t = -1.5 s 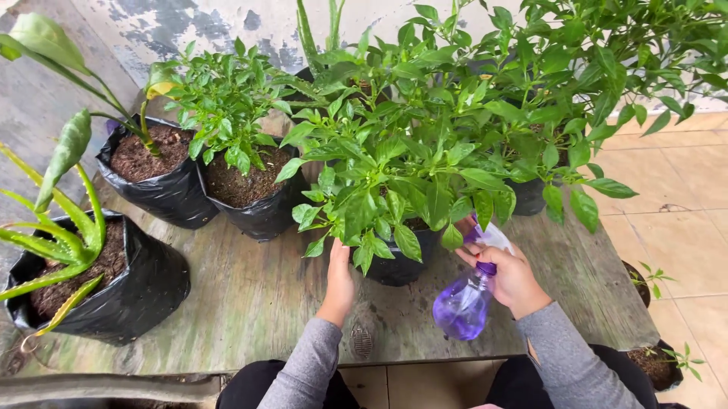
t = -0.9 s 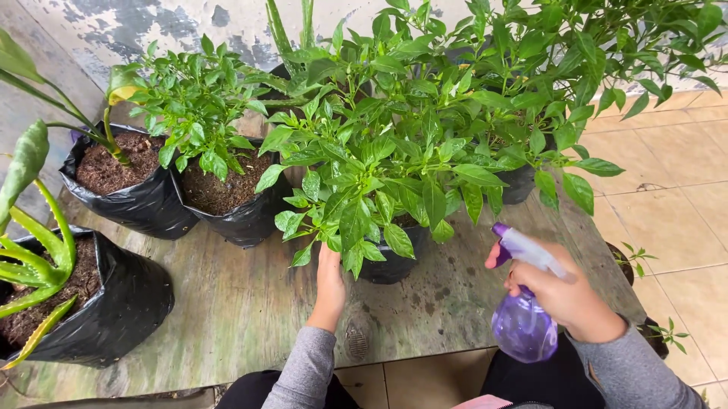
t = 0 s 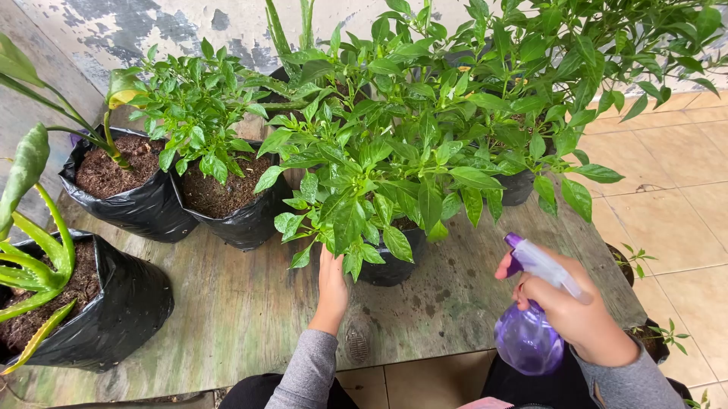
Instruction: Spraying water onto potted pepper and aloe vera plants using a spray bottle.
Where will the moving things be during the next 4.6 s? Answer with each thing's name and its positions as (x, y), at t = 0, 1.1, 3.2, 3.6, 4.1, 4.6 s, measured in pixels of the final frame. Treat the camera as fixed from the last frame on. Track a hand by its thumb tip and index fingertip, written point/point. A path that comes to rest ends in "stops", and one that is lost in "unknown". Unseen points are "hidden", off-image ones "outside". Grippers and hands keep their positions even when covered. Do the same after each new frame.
purple spray bottle: (531, 316) (576, 303) (694, 203) (687, 192) (663, 289) (512, 330)
right hand: (523, 285)/(501, 269) (588, 266)/(561, 244) (722, 148)/(660, 114) (719, 148)/(647, 113) (650, 253)/(599, 222) (503, 302)/(484, 276)

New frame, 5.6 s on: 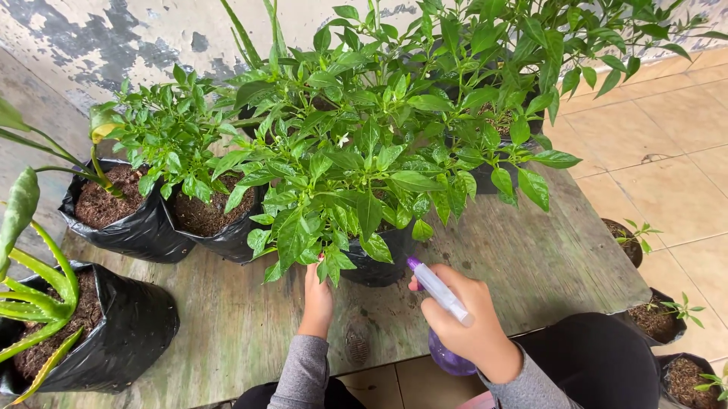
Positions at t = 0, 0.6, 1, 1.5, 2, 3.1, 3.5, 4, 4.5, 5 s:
purple spray bottle: (450, 329) (465, 316) (465, 324) (461, 322) (456, 320) (383, 338) (393, 332) (434, 315) (443, 269) (483, 290)
left hand: (321, 259)/(325, 243) (326, 259)/(330, 247) (324, 259)/(326, 245) (325, 259)/(328, 246) (334, 268)/(338, 259) (308, 212)/(326, 209) (302, 214)/(322, 206) (316, 238)/(326, 222) (340, 259)/(321, 243) (326, 254)/(319, 239)
right hand: (431, 299)/(417, 280) (460, 293)/(444, 269) (446, 296)/(434, 277) (434, 294)/(421, 281) (455, 303)/(434, 277) (392, 312)/(400, 261) (405, 308)/(406, 256) (447, 278)/(426, 244) (459, 226)/(439, 215) (496, 262)/(474, 233)

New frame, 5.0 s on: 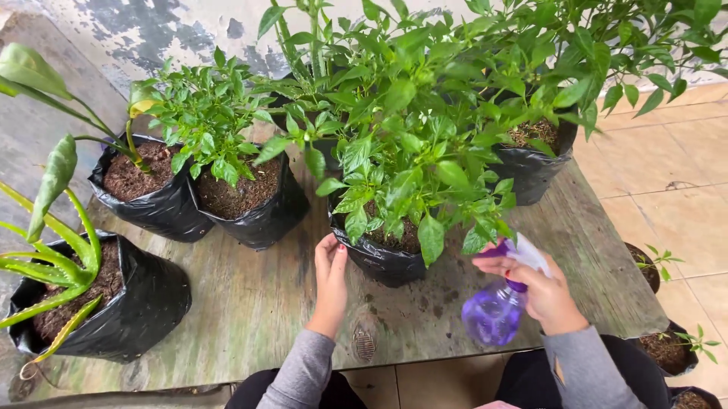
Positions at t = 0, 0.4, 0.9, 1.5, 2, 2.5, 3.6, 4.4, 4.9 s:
purple spray bottle: (498, 300) (561, 301) (525, 324) (460, 340) (408, 346) (403, 338) (461, 280) (469, 303) (449, 324)
left hand: (341, 248)/(336, 234) (330, 242)/(332, 230) (335, 244)/(336, 232) (335, 242)/(334, 231) (313, 206)/(332, 195) (318, 187)/(339, 181) (350, 238)/(335, 221) (390, 277)/(339, 229) (389, 276)/(338, 231)
right hand: (514, 273)/(493, 242) (595, 282)/(571, 235) (544, 305)/(519, 266) (460, 309)/(445, 287) (415, 327)/(406, 286) (408, 322)/(393, 290) (475, 251)/(451, 223) (461, 278)/(459, 249) (441, 287)/(433, 272)

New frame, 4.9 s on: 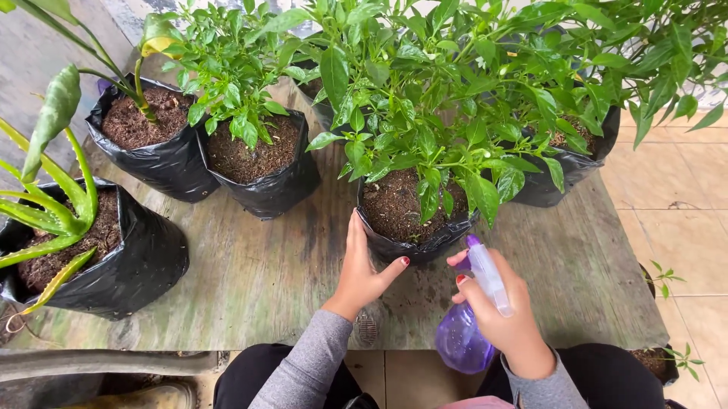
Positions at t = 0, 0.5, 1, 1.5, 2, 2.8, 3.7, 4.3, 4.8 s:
purple spray bottle: (469, 318) (472, 331) (477, 336) (474, 344) (484, 322) (488, 324) (470, 298) (465, 327) (485, 333)
right hand: (465, 279)/(456, 262) (456, 283)/(448, 268) (461, 284)/(453, 270) (458, 295)/(449, 277) (461, 274)/(456, 263) (466, 275)/(461, 267) (477, 262)/(465, 238) (448, 285)/(437, 267) (468, 289)/(459, 272)

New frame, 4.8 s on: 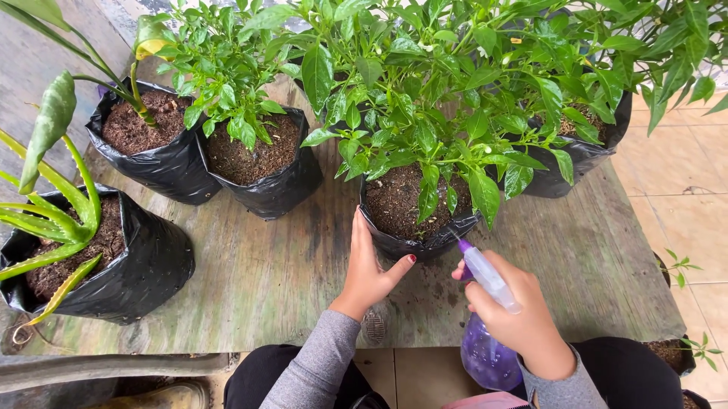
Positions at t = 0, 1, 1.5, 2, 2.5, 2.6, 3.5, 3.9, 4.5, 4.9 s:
purple spray bottle: (489, 332) (488, 328) (466, 305) (529, 308) (542, 308) (545, 308) (550, 310) (525, 311) (499, 319) (499, 320)
right hand: (470, 287)/(461, 269) (466, 284)/(453, 268) (476, 282)/(466, 236) (556, 295)/(541, 252) (587, 284)/(571, 258) (589, 284)/(575, 252) (593, 293)/(579, 242) (562, 298)/(543, 250) (479, 292)/(461, 260) (472, 282)/(460, 268)

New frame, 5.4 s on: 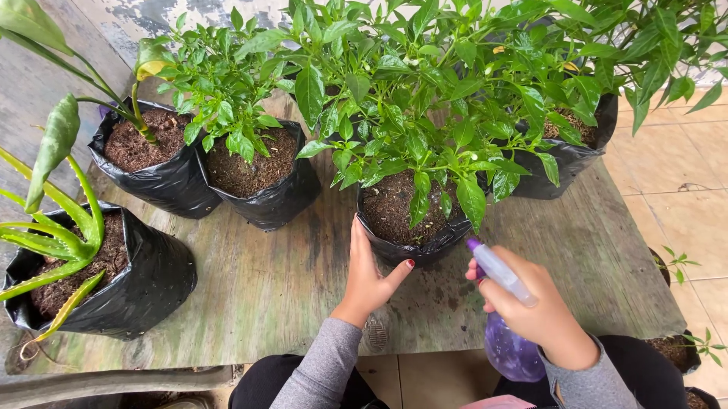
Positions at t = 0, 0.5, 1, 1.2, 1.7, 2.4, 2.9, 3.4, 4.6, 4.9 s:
purple spray bottle: (512, 324) (529, 320) (512, 322) (510, 323) (504, 320) (489, 322) (519, 318) (495, 321) (537, 282) (535, 282)
right hand: (486, 279)/(475, 265) (503, 276)/(492, 263) (488, 284)/(475, 267) (484, 281)/(472, 268) (489, 277)/(476, 265) (476, 283)/(463, 264) (502, 277)/(490, 260) (478, 283)/(464, 267) (550, 253)/(562, 237) (547, 254)/(562, 236)

